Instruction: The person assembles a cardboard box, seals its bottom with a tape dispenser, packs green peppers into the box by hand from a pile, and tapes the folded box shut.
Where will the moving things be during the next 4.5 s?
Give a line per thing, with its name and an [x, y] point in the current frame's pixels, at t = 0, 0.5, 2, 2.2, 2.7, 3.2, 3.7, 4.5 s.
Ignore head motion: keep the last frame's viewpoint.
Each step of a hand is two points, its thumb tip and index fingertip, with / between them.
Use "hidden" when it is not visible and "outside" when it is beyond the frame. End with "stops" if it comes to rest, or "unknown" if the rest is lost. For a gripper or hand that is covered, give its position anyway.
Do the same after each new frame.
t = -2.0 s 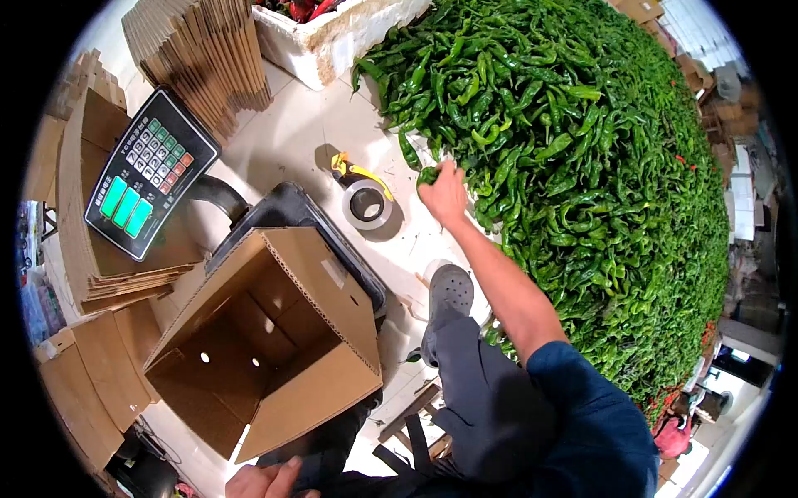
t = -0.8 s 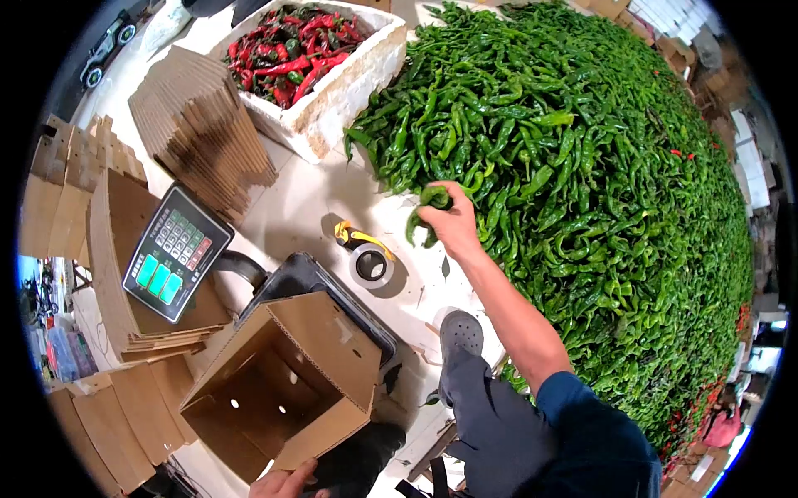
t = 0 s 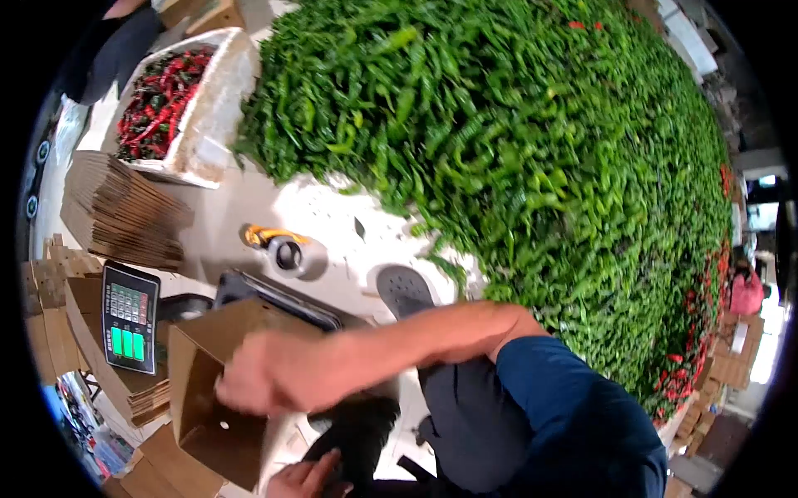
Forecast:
small handful of green peppers: hidden [522, 322] [504, 304] [513, 299] [204, 482] hidden hidden hidden
small handful of green peppers: hidden hidden hidden hidden hidden [475, 343] [448, 287] [437, 266]
left hand: [340, 485]/[334, 453] [332, 462]/[323, 437] [343, 473]/[327, 441] [362, 480]/[345, 449] [362, 480]/[354, 448] [357, 478]/[356, 447] [368, 474]/[366, 437] [373, 473]/[358, 437]
right hand: [262, 398]/[255, 384] [528, 330]/[531, 308] [498, 312]/[502, 295] [507, 309]/[509, 281] [244, 491]/[188, 467] [479, 340]/[479, 328] [451, 303]/[468, 270] [438, 288]/[453, 261]

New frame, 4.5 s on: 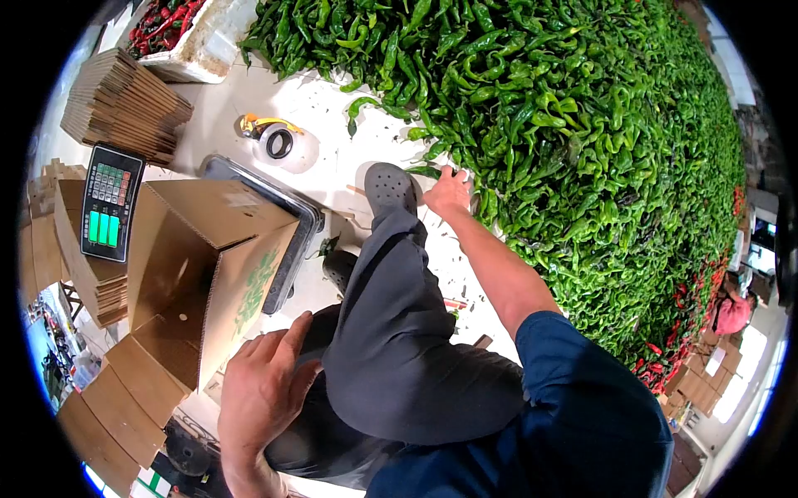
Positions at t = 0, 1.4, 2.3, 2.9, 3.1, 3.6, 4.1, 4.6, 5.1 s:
small green pepper: hidden hidden [534, 189] [528, 278] [547, 309] [526, 370] hidden hidden hidden
left hand: [315, 369]/[304, 316] [321, 384]/[311, 327] [355, 365]/[358, 313] [361, 358]/[360, 313] [384, 363]/[386, 323] [382, 335]/[374, 327] [403, 322]/[402, 284] [376, 377]/[372, 315] [348, 365]/[351, 307]
right hand: [428, 195]/[448, 172] [450, 140]/[448, 129] [544, 180]/[540, 183] [531, 279]/[525, 265] [544, 312]/[542, 301] [529, 376]/[528, 365] [545, 438]/[549, 430] [474, 187]/[475, 186] [416, 89]/[424, 85]

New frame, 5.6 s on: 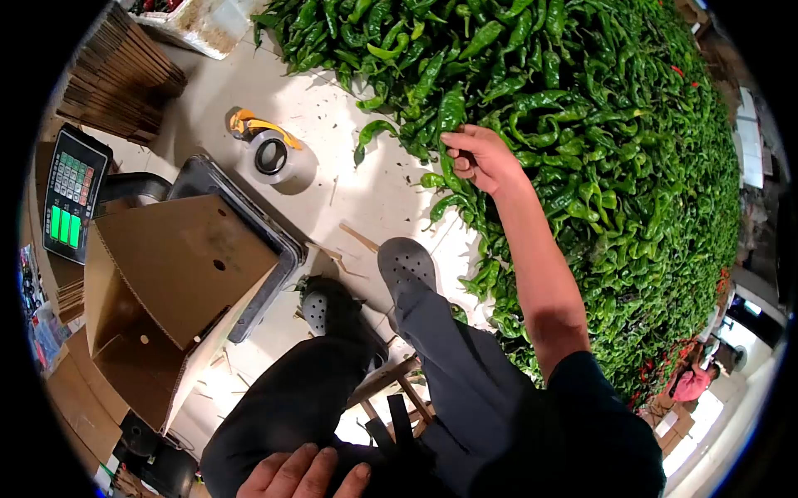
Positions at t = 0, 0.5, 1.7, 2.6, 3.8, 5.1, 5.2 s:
large green pepper: [450, 115] [621, 229] outside [534, 432] hidden hidden hidden
left hand: outside/[361, 467] outside/[401, 477] [347, 471]/[338, 437] [373, 463]/[375, 432] [363, 446]/[366, 415] [580, 201]/[532, 160] [582, 201]/[533, 163]
right hand: [443, 135]/[456, 141] [582, 258]/[584, 254] outside [517, 432]/[516, 430] [483, 494]/[479, 497] [650, 202]/[673, 188] [647, 202]/[670, 189]

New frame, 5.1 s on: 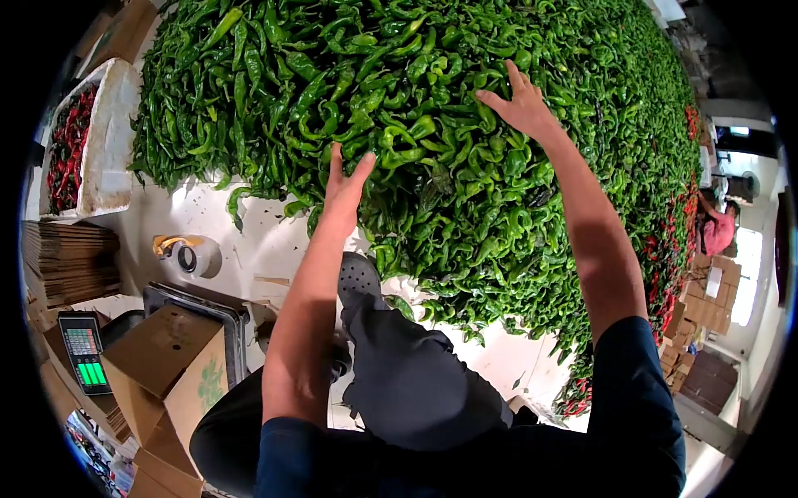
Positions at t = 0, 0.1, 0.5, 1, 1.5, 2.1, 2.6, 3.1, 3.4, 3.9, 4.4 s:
large bunch of green peppers: [405, 137] [405, 137] [412, 151] [405, 167] [406, 161] [396, 174] [392, 178] [387, 175] [329, 171] hidden [127, 453]
left hand: [372, 156]/[334, 147] [377, 153]/[337, 148] [377, 162]/[356, 154] [376, 178]/[362, 167] [382, 182]/[381, 170] [366, 191]/[386, 190] [357, 184]/[385, 185] [352, 198]/[375, 187] [262, 203]/[314, 172] unknown
right hand: [475, 95]/[510, 60] [473, 97]/[508, 63] [464, 113]/[494, 68] [432, 162]/[455, 98] [430, 176]/[442, 98] [419, 186]/[424, 118] [395, 182]/[407, 140] [403, 200]/[406, 147] [352, 206]/[364, 102] unknown

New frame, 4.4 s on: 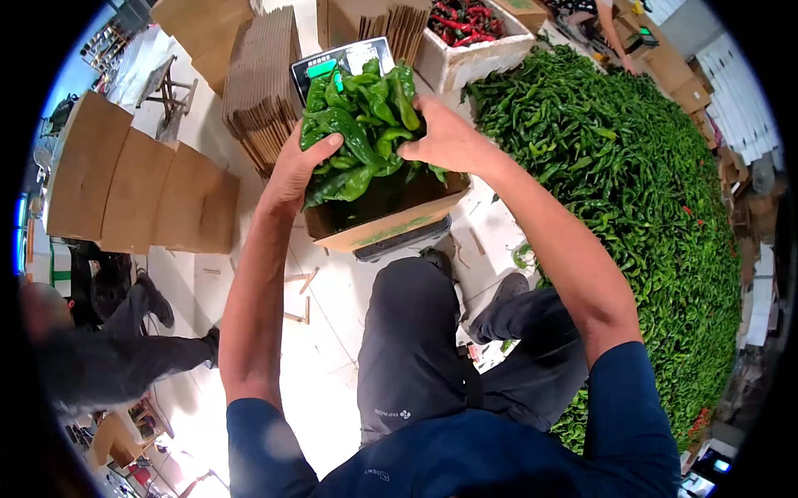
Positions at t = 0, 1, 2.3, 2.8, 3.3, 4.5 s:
large bunch of green peppers: [358, 128] [430, 114] hidden hidden hidden hidden
left hand: [340, 131]/[336, 109] [333, 189]/[344, 160] [487, 252]/[497, 224] [584, 213]/[570, 192] [597, 200]/[574, 197] [592, 217]/[589, 218]
right hand: [399, 145]/[399, 104] [430, 133]/[419, 110] [595, 270]/[604, 257] [614, 240]/[615, 259] [605, 224]/[618, 243] [601, 228]/[614, 240]

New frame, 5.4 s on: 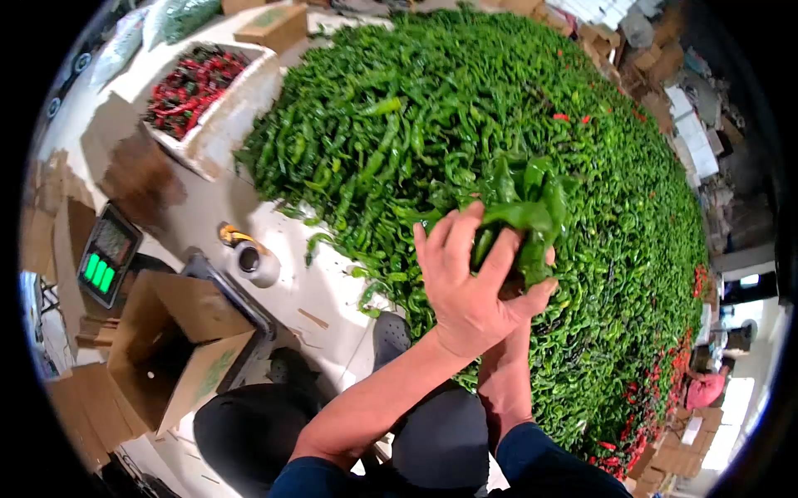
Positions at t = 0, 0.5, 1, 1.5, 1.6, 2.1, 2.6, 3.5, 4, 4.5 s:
bunch of long green peppers: [514, 218] [103, 210] [139, 302] [181, 282] [178, 283] hidden hidden hidden hidden hidden

